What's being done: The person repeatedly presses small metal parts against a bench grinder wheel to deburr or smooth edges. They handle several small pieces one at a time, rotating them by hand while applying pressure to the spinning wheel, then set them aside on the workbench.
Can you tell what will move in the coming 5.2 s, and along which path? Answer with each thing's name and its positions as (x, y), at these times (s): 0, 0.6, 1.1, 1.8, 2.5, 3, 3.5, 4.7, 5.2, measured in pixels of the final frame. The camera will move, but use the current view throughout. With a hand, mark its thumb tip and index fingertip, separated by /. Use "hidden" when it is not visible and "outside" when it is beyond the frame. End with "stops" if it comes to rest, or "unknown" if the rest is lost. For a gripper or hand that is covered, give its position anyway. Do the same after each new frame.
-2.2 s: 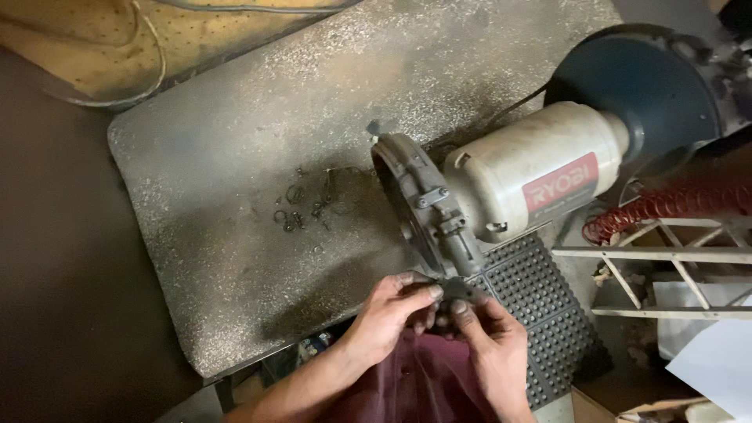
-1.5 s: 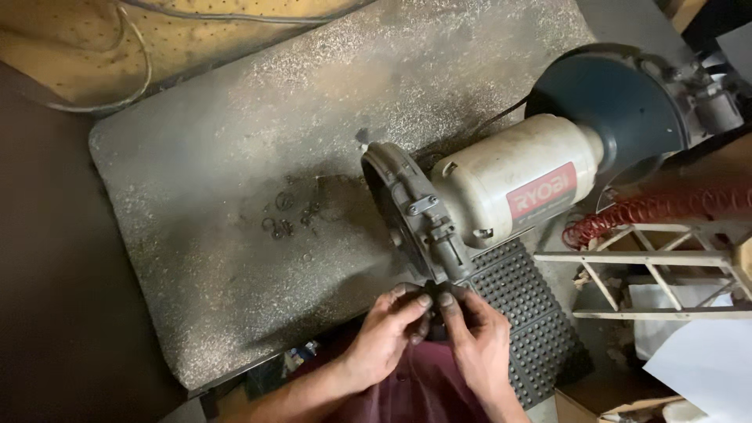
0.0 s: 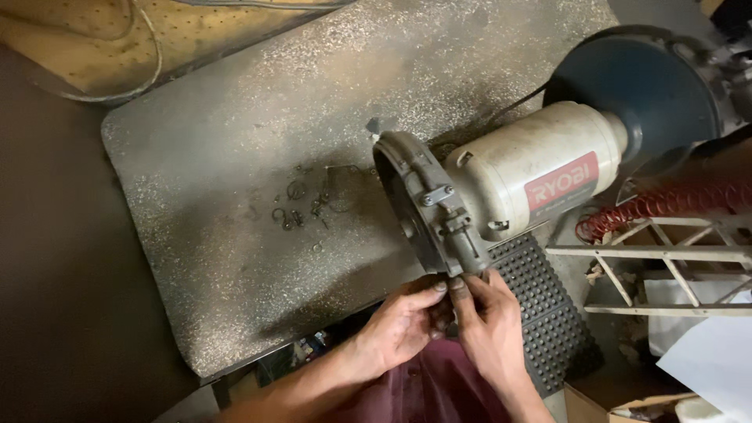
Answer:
flat oval metal plate: (450, 286) (455, 302) (445, 283) (436, 282) (444, 282) (443, 298) (449, 288) (433, 281) (436, 283)
left hand: (445, 289)/(452, 289) (443, 306)/(440, 300) (437, 283)/(443, 279) (436, 294)/(438, 298) (435, 283)/(444, 287) (446, 322)/(447, 327) (439, 287)/(443, 290) (434, 293)/(437, 280) (433, 289)/(426, 286)
right hand: (455, 283)/(450, 298) (468, 310)/(472, 324) (450, 285)/(447, 286) (447, 290)/(451, 314) (447, 280)/(443, 300) (458, 306)/(457, 321) (456, 293)/(451, 294) (444, 287)/(440, 303) (448, 287)/(445, 298)

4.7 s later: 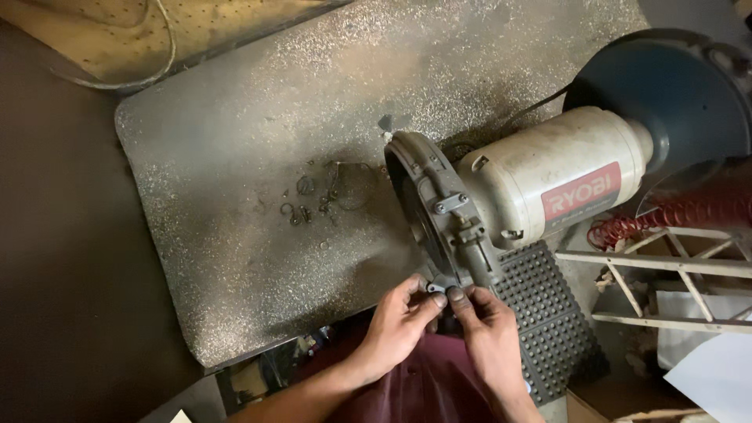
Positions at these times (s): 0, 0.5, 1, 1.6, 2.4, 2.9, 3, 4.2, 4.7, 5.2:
flat oval metal plate: (443, 287) (445, 288) (443, 289) (455, 297) (459, 291) (449, 291) (447, 292) (444, 296) (452, 295) (461, 299)
left hand: (444, 299)/(447, 286) (442, 294)/(436, 291) (438, 299)/(429, 297) (450, 307)/(445, 295) (456, 301)/(449, 291) (446, 295)/(444, 288) (442, 294)/(440, 290) (441, 299)/(432, 291) (448, 299)/(437, 295) (450, 313)/(453, 298)
right hand: (454, 293)/(449, 309) (458, 293)/(454, 304) (450, 296)/(450, 312) (465, 307)/(463, 310) (467, 298)/(468, 303) (456, 296)/(452, 304) (454, 294)/(449, 304) (451, 302)/(457, 314) (459, 298)/(457, 299) (469, 307)/(468, 310)

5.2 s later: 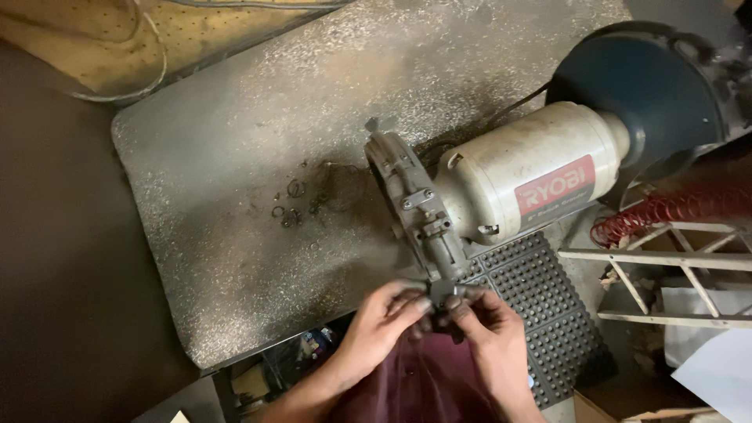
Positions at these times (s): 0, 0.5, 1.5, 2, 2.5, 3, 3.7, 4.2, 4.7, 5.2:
flat oval metal plate: (441, 294) (438, 294) (437, 289) (436, 292) (428, 293) (445, 292) (440, 299) (427, 287) (414, 297) (343, 272)
left hand: (429, 307)/(434, 293) (434, 294)/(433, 291) (426, 287)/(434, 286) (430, 294)/(436, 294) (426, 302)/(438, 297) (433, 292)/(433, 285) (429, 304)/(433, 299) (421, 287)/(424, 287) (409, 309)/(409, 318) (322, 277)/(322, 272)
right hand: (449, 301)/(449, 304) (445, 292)/(443, 298) (441, 282)/(436, 303) (446, 289)/(444, 304) (434, 293)/(435, 300) (443, 306)/(451, 309) (454, 303)/(455, 311) (433, 286)/(434, 290) (422, 315)/(419, 312) (341, 281)/(353, 298)

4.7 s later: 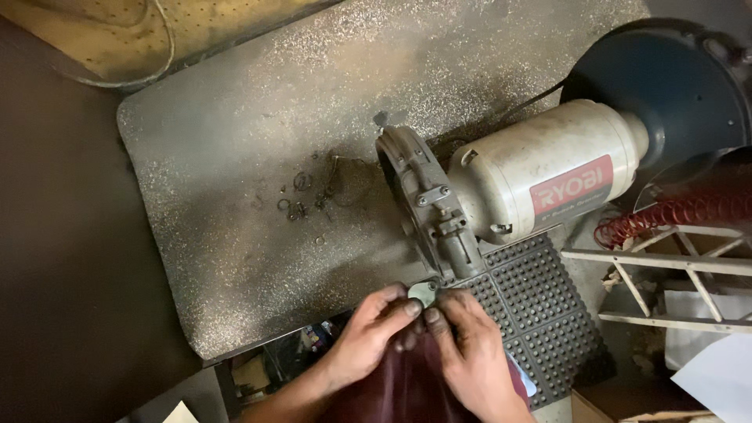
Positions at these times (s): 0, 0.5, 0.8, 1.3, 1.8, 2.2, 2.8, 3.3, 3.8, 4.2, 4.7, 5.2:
flat oval metal plate: (423, 294) (351, 267) (342, 266) (360, 259) (367, 262) (364, 266) (277, 343) outside outside outside hidden hidden
small round metal nut: hidden hidden hidden hidden hidden (270, 198) (245, 399) outside outside outside outside (378, 350)
left hand: (419, 306)/(419, 315) (331, 272)/(331, 266) (298, 227)/(294, 217) (309, 201)/(302, 189) (321, 203)/(311, 186) (265, 211)/(272, 199) (241, 406)/(250, 387) outside outside outside outside (371, 373)/(373, 345)
right hand: (432, 313)/(429, 309) (350, 275)/(362, 293) (331, 277)/(322, 268) (354, 262)/(348, 259) (357, 267)/(353, 265) (358, 271)/(351, 270) (271, 355)/(258, 348) outside outside outside outside (396, 347)/(388, 346)

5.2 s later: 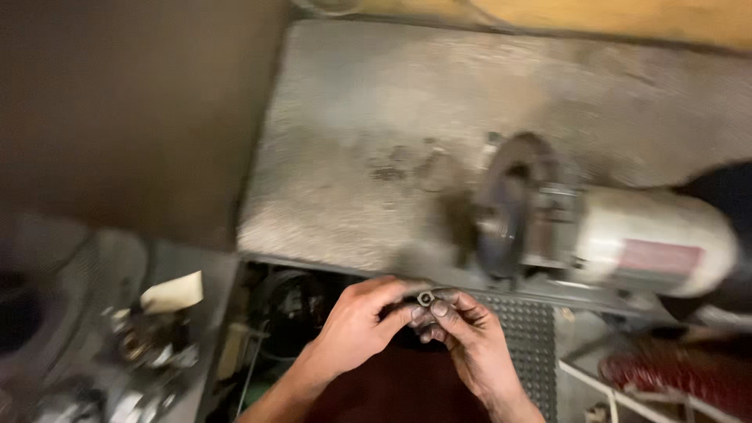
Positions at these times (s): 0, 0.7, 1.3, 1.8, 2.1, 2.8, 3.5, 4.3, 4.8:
small round metal nut: (425, 298) (513, 287) (511, 283) (507, 286) stops
left hand: (420, 307)/(429, 289) (496, 293)/(497, 296) (493, 290)/(490, 294) (500, 290)/(487, 297) (488, 292)/(489, 296) (488, 291)/(483, 297) (500, 288)/(494, 293) (490, 289)/(485, 292) (497, 290)/(492, 294)
right hand: (435, 308)/(428, 305) (527, 299)/(525, 302) (521, 292)/(517, 292) (517, 298)/(516, 294) (516, 295)/(516, 288) (512, 297)/(513, 299) stops

